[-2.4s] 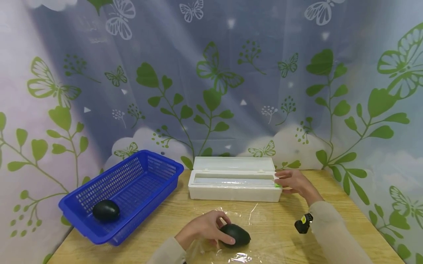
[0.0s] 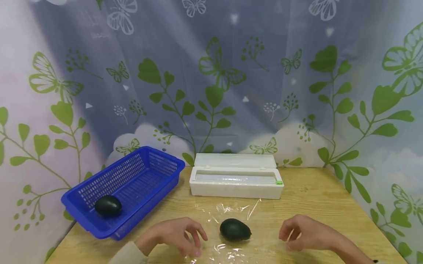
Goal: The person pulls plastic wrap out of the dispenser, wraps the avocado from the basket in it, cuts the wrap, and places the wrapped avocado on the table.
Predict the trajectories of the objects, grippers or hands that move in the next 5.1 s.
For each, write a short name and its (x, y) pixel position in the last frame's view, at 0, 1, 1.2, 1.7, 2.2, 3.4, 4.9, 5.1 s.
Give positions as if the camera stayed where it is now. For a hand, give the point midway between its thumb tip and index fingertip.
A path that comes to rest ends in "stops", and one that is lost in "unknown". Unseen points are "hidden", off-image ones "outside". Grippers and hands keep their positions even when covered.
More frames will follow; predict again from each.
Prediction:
left hand: (203, 241) (198, 256) (198, 256) (199, 253) (205, 252) (203, 224) (209, 215) (210, 216)
right hand: (280, 236) outside outside (278, 258) (274, 236) (276, 219) (273, 220) (272, 222)

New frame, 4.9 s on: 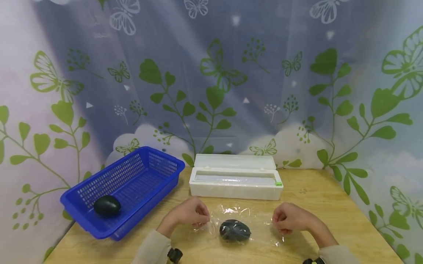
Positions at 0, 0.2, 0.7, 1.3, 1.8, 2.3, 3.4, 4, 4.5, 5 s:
left hand: (209, 216) (210, 217) (210, 216) (207, 220) (207, 221) (209, 220) (207, 220) (206, 220) (209, 222) (218, 211)

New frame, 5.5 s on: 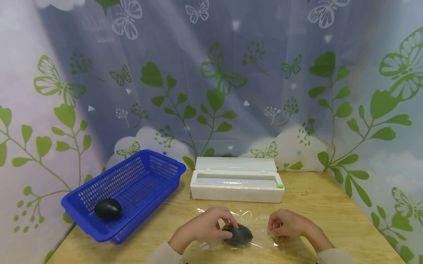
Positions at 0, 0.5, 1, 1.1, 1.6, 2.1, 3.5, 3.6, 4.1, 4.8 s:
dark green avocado: (237, 235) (237, 235) (237, 234) (237, 234) (236, 232) (236, 232) (235, 228) (235, 228) (236, 226) (235, 222)
clear plastic wrap sheet: (238, 231) (238, 231) (238, 230) (238, 230) (236, 229) (236, 229) (235, 225) (235, 225) (236, 224) (235, 221)
left hand: (234, 227) (234, 227) (233, 224) (234, 224) (233, 222) (232, 221) (231, 216) (230, 216) (231, 218) (229, 211)
right hand: (268, 227) (269, 225) (260, 220) (255, 221) (241, 225) (240, 226) (239, 221) (239, 222) (240, 217) (236, 217)

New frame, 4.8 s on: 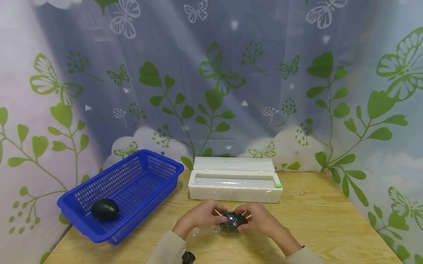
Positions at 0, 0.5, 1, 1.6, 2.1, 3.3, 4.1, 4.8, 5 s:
dark green avocado: (233, 222) (233, 220) (233, 218) (232, 216) (233, 215) stops
clear plastic wrap sheet: (233, 221) (233, 219) (233, 216) (232, 213) stops
left hand: (227, 211) (229, 213) (228, 211) (229, 209) (230, 208) (227, 202) (231, 205) stops
right hand: (234, 217) (235, 214) (235, 212) (235, 209) (233, 208) stops

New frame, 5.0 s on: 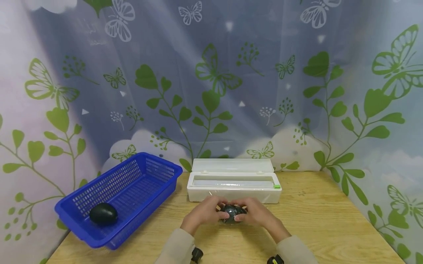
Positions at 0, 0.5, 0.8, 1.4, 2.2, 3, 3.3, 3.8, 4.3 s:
dark green avocado: (232, 214) (232, 215) (232, 217) (232, 219) (232, 219) (233, 224) stops
left hand: (229, 206) (230, 207) (230, 207) (230, 211) (230, 211) (225, 206) (225, 205) (220, 200) (217, 198)
right hand: (230, 207) (231, 209) (231, 209) (232, 212) (232, 213) (238, 206) (239, 205) (255, 192) (271, 181)

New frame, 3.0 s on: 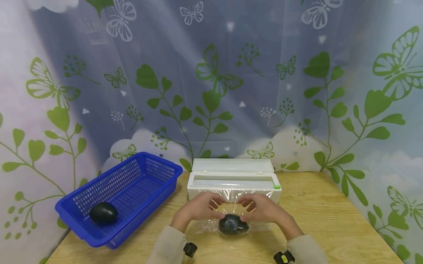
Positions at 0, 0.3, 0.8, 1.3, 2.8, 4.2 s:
left hand: (225, 206) (225, 205) (220, 200) (217, 198) (218, 198) (265, 187)
right hand: (238, 206) (239, 205) (255, 192) (271, 181) stops

